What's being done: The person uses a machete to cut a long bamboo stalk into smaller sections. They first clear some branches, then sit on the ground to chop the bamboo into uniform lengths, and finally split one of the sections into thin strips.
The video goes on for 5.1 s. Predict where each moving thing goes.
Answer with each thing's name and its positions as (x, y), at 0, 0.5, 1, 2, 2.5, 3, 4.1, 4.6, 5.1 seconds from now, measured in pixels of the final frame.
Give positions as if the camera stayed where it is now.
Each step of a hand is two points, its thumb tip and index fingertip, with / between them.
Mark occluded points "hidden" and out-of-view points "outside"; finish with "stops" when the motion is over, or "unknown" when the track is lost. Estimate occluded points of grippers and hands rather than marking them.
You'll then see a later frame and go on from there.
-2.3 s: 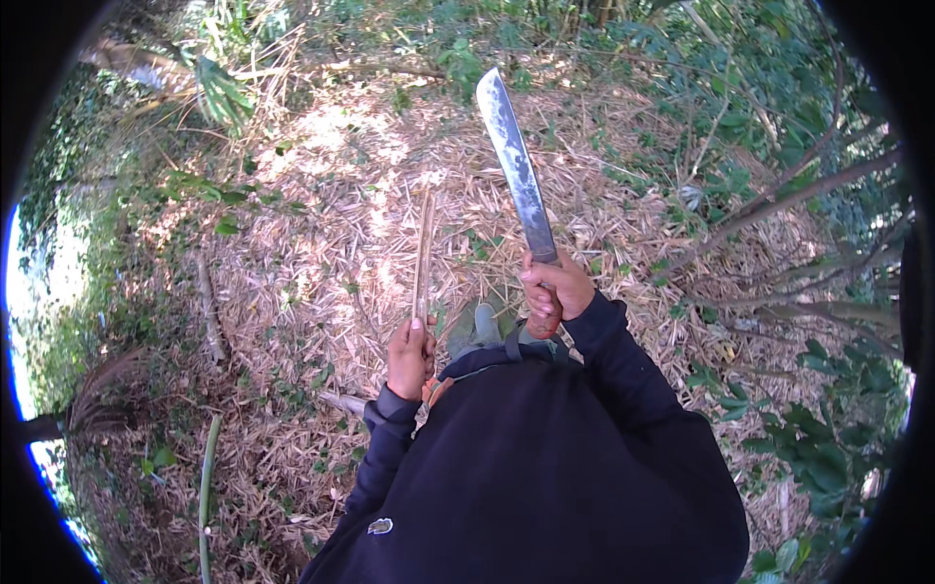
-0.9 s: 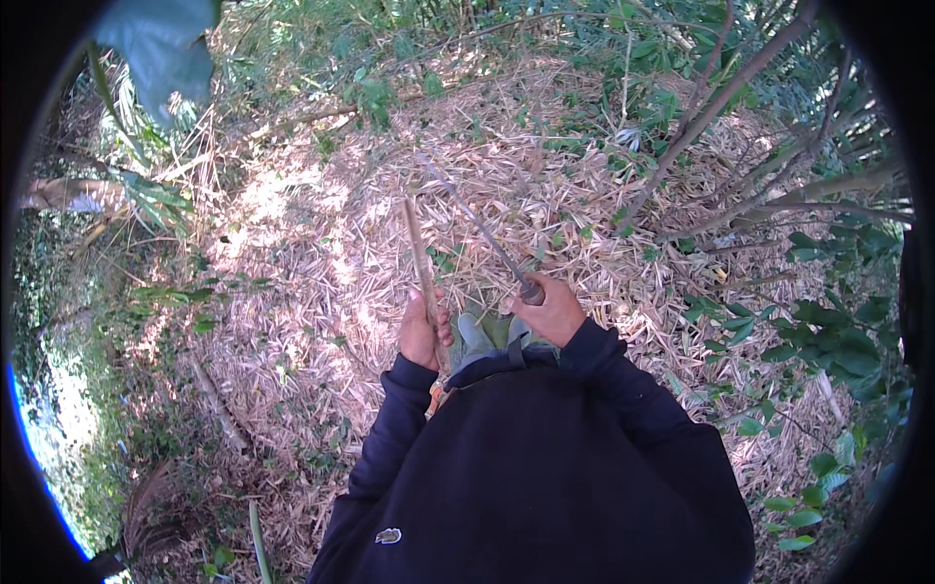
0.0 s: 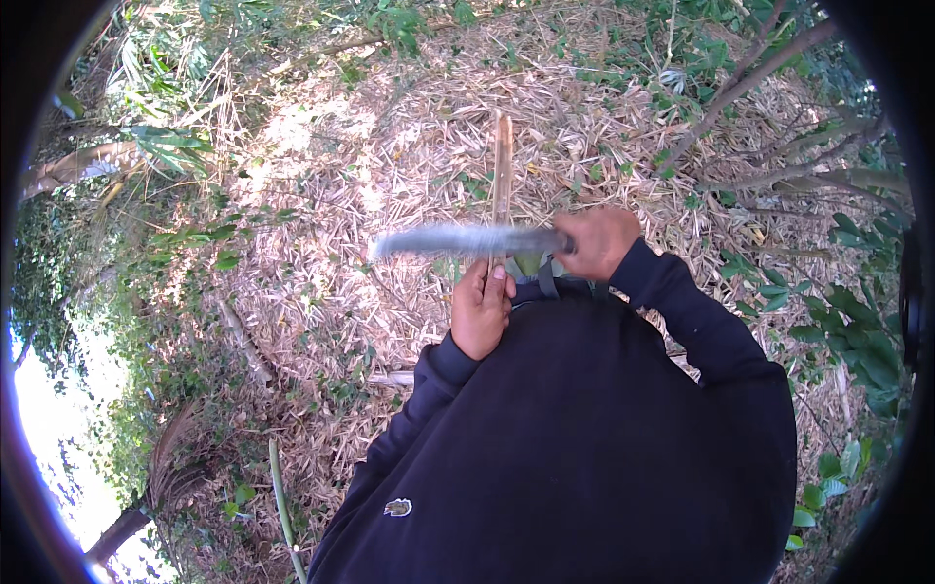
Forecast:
machete: (489, 239) (512, 208) (495, 214) (496, 222) (485, 259) (549, 154) (565, 211) (609, 272) (604, 273)
split bamboo strip: (501, 197) (506, 192) (480, 197) (481, 208) (484, 209) (481, 210) hidden (453, 302) (440, 302)
left hand: (500, 273)/(511, 272) (503, 258)/(516, 246) (488, 265)/(500, 274) (482, 281)/(493, 285) (483, 274)/(497, 271) (476, 282)/(489, 261) (436, 317)/(438, 320) (463, 347)/(466, 335) (454, 344)/(461, 337)
right hand: (562, 241)/(571, 226) (575, 208)/(580, 193) (549, 231)/(562, 218) (559, 236)/(574, 224) (550, 262)/(561, 251) (587, 199)/(599, 194) (585, 257)/(588, 230) (609, 302)/(593, 270) (616, 306)/(592, 278)

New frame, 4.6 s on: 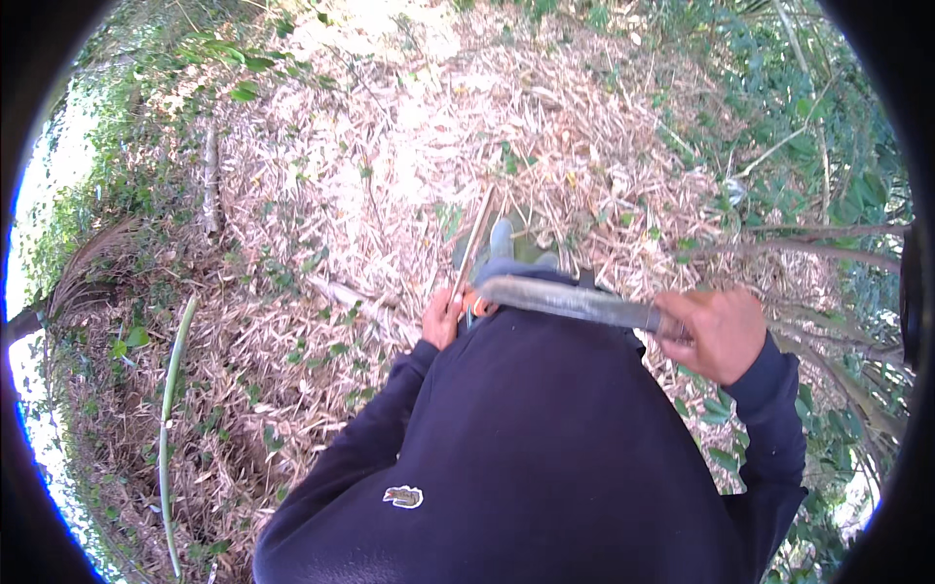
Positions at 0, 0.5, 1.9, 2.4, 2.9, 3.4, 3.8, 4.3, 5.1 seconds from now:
machete: (606, 308) (611, 315) (381, 134) stops
left hand: (456, 299)/(463, 290) (451, 292)/(459, 288) (389, 355)/(400, 356) (409, 316)/(409, 315) (354, 197)/(356, 196) (352, 127)/(351, 128) (335, 94)/(337, 95) (360, 76)/(362, 78) (386, 8)/(386, 9)
right hand: (667, 344)/(672, 310) (673, 351)/(673, 317) (621, 219)/(623, 220) (546, 185)/(552, 188) (503, 138)/(507, 139) (522, 136)/(521, 138) (456, 107)/(455, 112) (497, 79)/(495, 82) (510, 79)/(508, 84)

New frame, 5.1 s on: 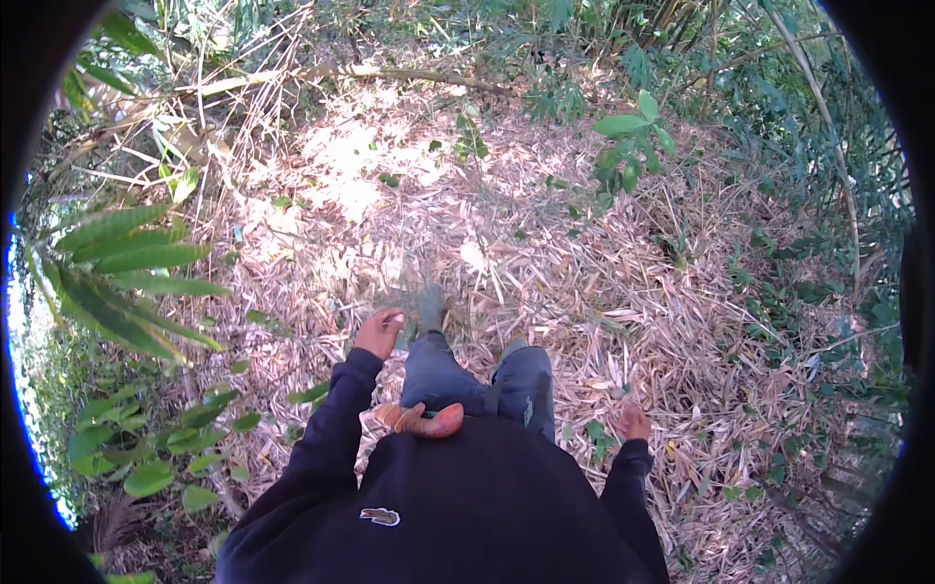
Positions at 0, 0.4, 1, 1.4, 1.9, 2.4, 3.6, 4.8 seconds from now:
left hand: (400, 320)/(398, 312) (377, 294)/(377, 292) (344, 278)/(349, 278) (341, 278)/(345, 278) (335, 273)/(339, 275) (325, 272)/(329, 273) (257, 280)/(261, 274) (306, 214)/(307, 215)
right hand: (630, 408)/(624, 410) (558, 429)/(554, 432) (525, 376)/(525, 379) (516, 359)/(515, 363) (513, 367)/(513, 372) (506, 333)/(504, 339) (443, 212)/(443, 213) (613, 367)/(614, 370)

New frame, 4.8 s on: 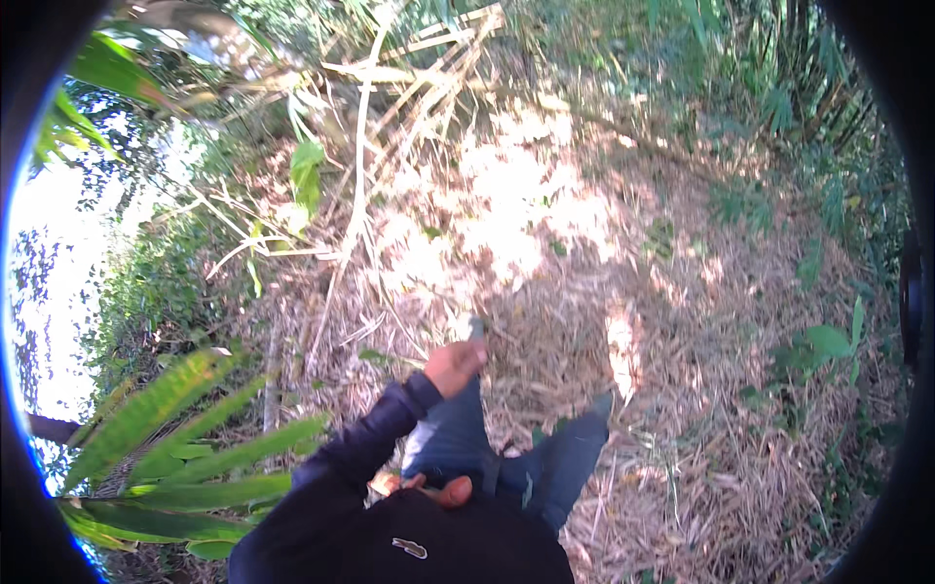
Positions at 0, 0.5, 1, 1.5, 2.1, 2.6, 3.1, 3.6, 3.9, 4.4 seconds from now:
left hand: (483, 359)/(481, 349) (477, 386)/(475, 377) (441, 457)/(437, 451) (431, 501)/(431, 495) (448, 459)/(448, 453) (435, 320)/(428, 320) (437, 310)/(420, 313) (420, 311)/(427, 311) (419, 317)/(429, 322) (421, 332)/(425, 329)
right hand: (698, 552)/(697, 551) (691, 490)/(688, 486) (711, 495)/(709, 496) (720, 397)/(718, 394) (690, 490)/(689, 492) (690, 491)/(687, 493) (669, 377)/(673, 375) (624, 315)/(626, 316) (623, 285)/(626, 287) (556, 228)/(558, 229)

